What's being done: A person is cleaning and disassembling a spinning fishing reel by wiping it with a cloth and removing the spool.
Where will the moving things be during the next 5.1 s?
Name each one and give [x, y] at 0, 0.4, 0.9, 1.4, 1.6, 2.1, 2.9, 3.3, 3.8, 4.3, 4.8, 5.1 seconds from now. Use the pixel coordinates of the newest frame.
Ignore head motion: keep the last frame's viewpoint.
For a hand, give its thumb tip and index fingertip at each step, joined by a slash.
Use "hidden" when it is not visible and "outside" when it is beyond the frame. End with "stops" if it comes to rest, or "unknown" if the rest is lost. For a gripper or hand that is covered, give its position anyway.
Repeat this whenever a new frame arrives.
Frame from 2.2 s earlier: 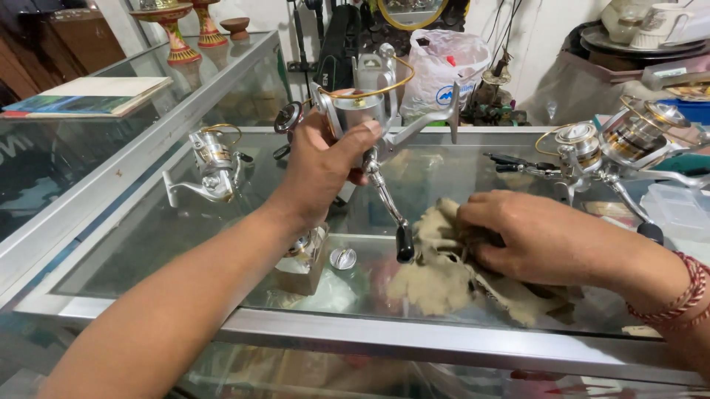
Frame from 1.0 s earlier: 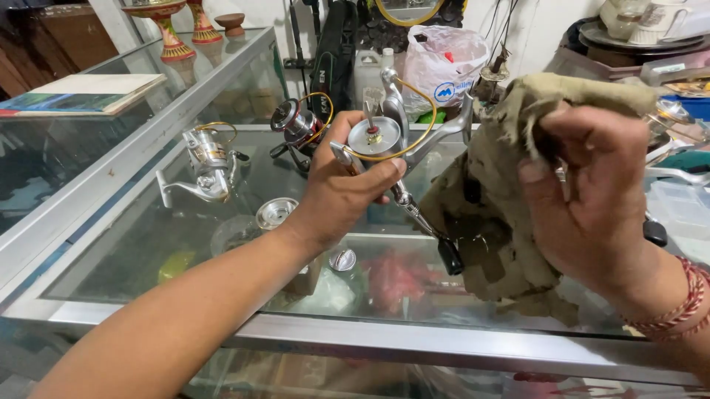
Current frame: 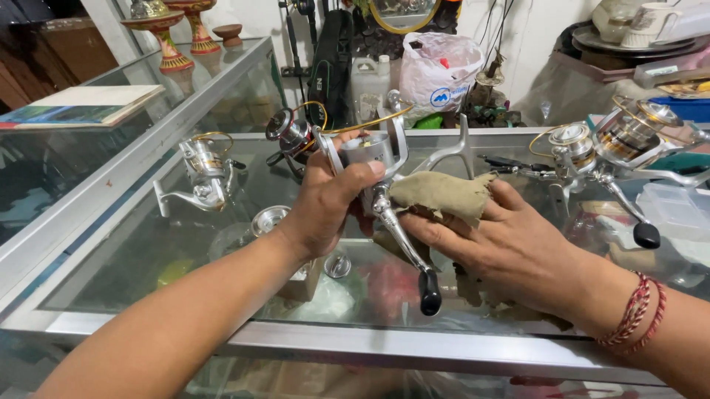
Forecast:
silver spinning reel with gold bail, without spool: [377, 177] [384, 180] [388, 186] [384, 184] [391, 192] [396, 200] [389, 207] [395, 221] [417, 245] [411, 224] [404, 225] [406, 227]
olive cleaning cloth: [453, 216] [439, 232] [443, 236] [483, 218] [479, 227] [487, 283] stops
left hand: [380, 164]/[382, 154] [384, 167]/[385, 154] [390, 178]/[395, 158] [399, 191]/[392, 150] [405, 204]/[399, 165] [406, 213]/[401, 169] [395, 228]/[407, 175] [410, 231]/[419, 194] [420, 272]/[448, 212] [416, 247]/[422, 214] [415, 246]/[425, 209] [418, 249]/[427, 207]
right hand: [475, 238]/[408, 220] [449, 249]/[413, 248] [444, 251]/[415, 253] [476, 200]/[442, 191] [484, 218]/[462, 211] [447, 237]/[424, 193] [484, 146]/[446, 139] [438, 199]/[449, 181] [442, 174]/[435, 175] [443, 266]/[432, 217] stops

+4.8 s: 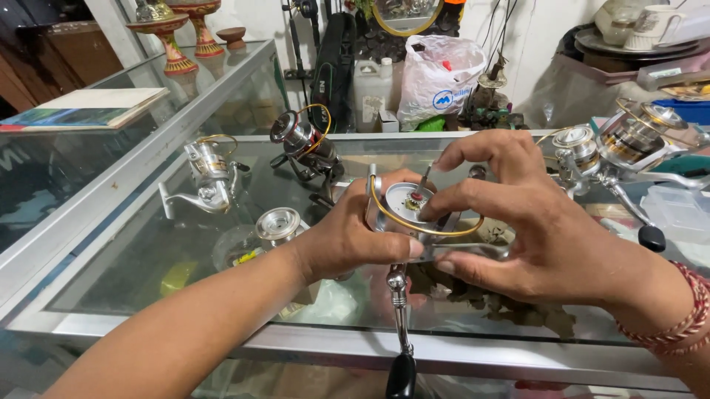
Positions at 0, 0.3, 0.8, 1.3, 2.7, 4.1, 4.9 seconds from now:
silver spinning reel with gold bail, without spool: [408, 228] [410, 230] [411, 231] [414, 236] [415, 236] [418, 241] [418, 256]
left hand: [419, 249]/[429, 212] [422, 252]/[431, 211] [423, 254]/[427, 215] [424, 255]/[428, 217] [424, 261]/[432, 216] [427, 264]/[439, 224] [433, 275]/[425, 252]
right hand: [440, 265]/[432, 223] [444, 267]/[433, 219] [443, 264]/[436, 219] [447, 263]/[439, 213] [449, 273]/[445, 218] [505, 249]/[503, 232] [440, 247]/[415, 224]

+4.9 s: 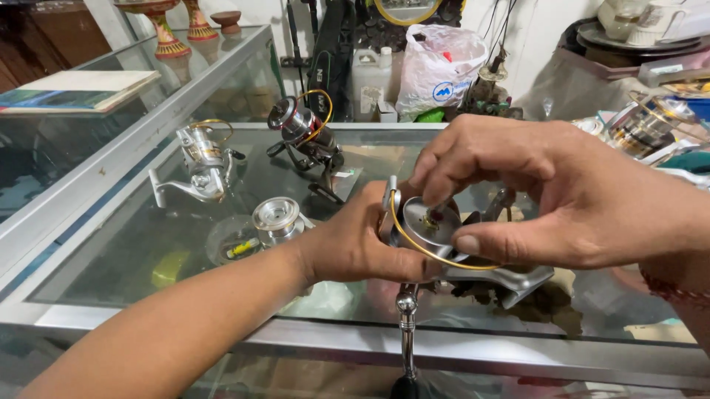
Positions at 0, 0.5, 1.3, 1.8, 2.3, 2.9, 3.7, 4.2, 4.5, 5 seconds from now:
silver spinning reel with gold bail, without spool: [427, 244] [427, 241] [431, 246] [432, 245] [431, 251] [421, 223] [406, 201] [396, 178] [395, 175] [389, 175]
left hand: [443, 264]/[434, 240] [433, 268]/[454, 214] [438, 271]/[433, 244] [440, 273]/[431, 253] [437, 280]/[452, 235] [438, 246]/[440, 196] [422, 209]/[428, 173] [395, 180]/[409, 154] [409, 170]/[412, 100] [406, 167]/[409, 97]
right hand: [456, 235]/[428, 210] [552, 166]/[557, 82] [461, 222]/[432, 223] [456, 238]/[424, 226] [491, 208]/[465, 166] [509, 196]/[493, 135] [508, 171]/[515, 100] [488, 148]/[465, 164] [485, 149]/[463, 163] [481, 150]/[458, 164]

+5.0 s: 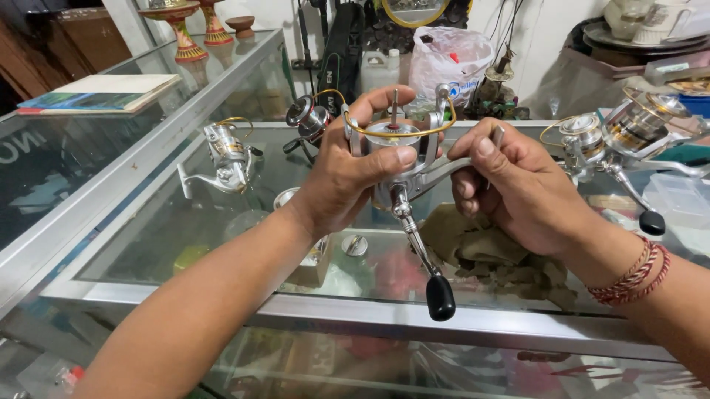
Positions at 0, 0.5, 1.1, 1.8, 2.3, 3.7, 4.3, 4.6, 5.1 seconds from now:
silver spinning reel with gold bail, without spool: [397, 166] [391, 160] [386, 168] [386, 168] [395, 238] [414, 289] [421, 336] [457, 264] [456, 225]
olive cleaning cloth: [494, 255] [494, 255] [494, 255] [494, 255] [489, 247] [543, 278] [529, 377] [525, 343] [503, 307]
left hand: [411, 156]/[414, 98] [400, 143]/[402, 95] [394, 149]/[403, 99] [393, 151]/[402, 102] [399, 209]/[385, 155] [373, 278]/[388, 221] [415, 336]/[419, 226] [392, 349]/[368, 266] outside/[403, 327]
right hand: [478, 143]/[458, 156] [459, 179]/[427, 179] [439, 206]/[416, 185] [430, 221]/[429, 186] [496, 269]/[487, 259] [608, 245]/[601, 222] [543, 347]/[512, 310] [580, 302]/[569, 287] [548, 262]/[549, 256]

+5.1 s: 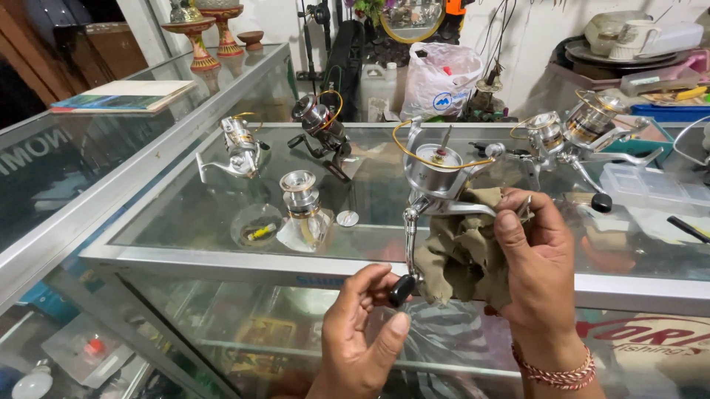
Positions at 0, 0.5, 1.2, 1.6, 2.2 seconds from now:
left hand: [400, 319]/[388, 269] [364, 312]/[364, 267] [366, 315]/[370, 273] [370, 308]/[371, 275] [375, 303]/[373, 277]
right hand: [503, 213]/[505, 210] [506, 216]/[508, 213] [507, 218]/[509, 215] [509, 219]/[511, 216] [522, 216]/[520, 217]

